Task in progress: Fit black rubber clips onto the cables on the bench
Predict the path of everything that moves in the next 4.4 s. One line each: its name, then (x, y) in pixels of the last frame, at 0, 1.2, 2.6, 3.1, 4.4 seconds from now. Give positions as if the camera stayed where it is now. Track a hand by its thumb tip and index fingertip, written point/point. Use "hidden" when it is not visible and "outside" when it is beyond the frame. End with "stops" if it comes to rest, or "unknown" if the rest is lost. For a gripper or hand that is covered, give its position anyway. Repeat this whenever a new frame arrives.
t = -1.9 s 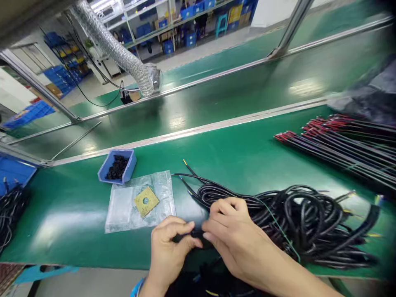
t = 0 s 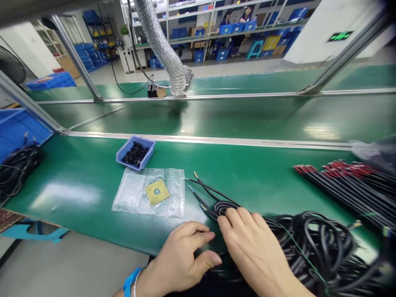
bundle of black cables: (297, 247) (300, 243) (320, 246) (317, 246) (308, 244)
black rubber clip: hidden (163, 188) (201, 219) (209, 227) (219, 239)
left hand: (224, 264)/(221, 238) (162, 189)/(163, 190) (204, 227)/(195, 214) (215, 238)/(206, 220) (221, 248)/(216, 230)
right hand: (228, 223)/(223, 230) (231, 231)/(217, 232) (234, 235)/(231, 242) (236, 231)/(227, 233) (231, 235)/(225, 242)

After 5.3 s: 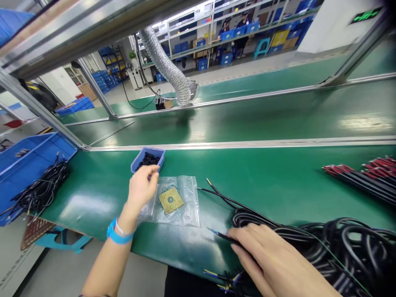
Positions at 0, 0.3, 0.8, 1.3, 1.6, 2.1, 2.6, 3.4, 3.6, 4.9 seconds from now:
bundle of black cables: (322, 256) (319, 249) (331, 255) (331, 255) (346, 255) (345, 256) (348, 260) (345, 258) (344, 258) (340, 271)
black rubber clip: hidden hidden (170, 192) (181, 200) (194, 209) (202, 220) (215, 235) (236, 246) (237, 248) hidden
left hand: (156, 174)/(160, 170) (158, 158)/(155, 156) (166, 192)/(170, 191) (179, 202)/(180, 210) (189, 204)/(190, 213) (200, 223)/(195, 227) (217, 246)/(212, 233) (245, 260)/(240, 245) (245, 262)/(240, 242) (234, 257)/(240, 255)
right hand: (239, 242)/(227, 240) (242, 247)/(228, 243) (241, 245)/(229, 246) (239, 247)/(228, 245) (246, 239)/(238, 238) (246, 239)/(236, 240) (246, 243)/(236, 245) (246, 249)/(245, 266) (246, 250)/(250, 269) (240, 216)/(236, 216)

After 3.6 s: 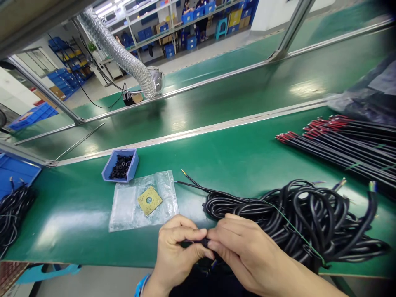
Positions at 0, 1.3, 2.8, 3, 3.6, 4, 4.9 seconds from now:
bundle of black cables: (288, 224) (285, 237) (275, 226) (284, 223) (281, 221) (289, 222) (285, 226)
black rubber clip: (204, 242) hidden (185, 238) (185, 238) hidden hidden hidden
black rubber clip: hidden hidden hidden (170, 215) (185, 230) (192, 237) (204, 240)
left hand: (215, 250)/(208, 234) (208, 247)/(213, 242) (156, 200)/(156, 208) (162, 207)/(164, 220) (188, 242)/(174, 227) (207, 253)/(191, 234) (222, 254)/(205, 242)
right hand: (214, 239)/(219, 256) (207, 206)/(205, 206) (211, 230)/(199, 227) (210, 228)/(203, 229) (211, 232)/(200, 235) (215, 240)/(207, 243) (212, 240)/(216, 259)

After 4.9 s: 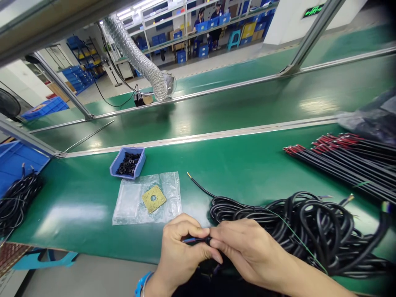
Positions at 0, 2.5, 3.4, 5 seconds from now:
bundle of black cables: (291, 231) (272, 228) (303, 232) hidden
black rubber clip: (207, 239) (191, 239) (191, 239) hidden
black rubber clip: hidden (154, 192) (185, 210) hidden
left hand: (225, 254)/(209, 240) (153, 196)/(155, 185) (178, 207)/(171, 199) unknown
right hand: (217, 238)/(219, 257) (222, 228)/(216, 224) (223, 221)/(213, 223) unknown

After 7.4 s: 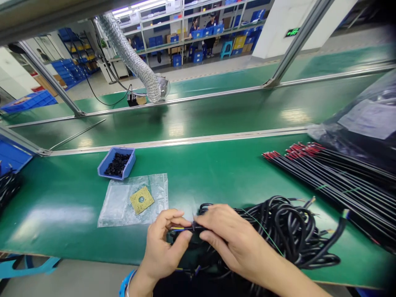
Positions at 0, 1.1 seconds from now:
bundle of black cables: (269, 235) (306, 265)
left hand: (185, 233)/(181, 216) outside/(244, 206)
right hand: (208, 235)/(197, 222) outside/(314, 236)

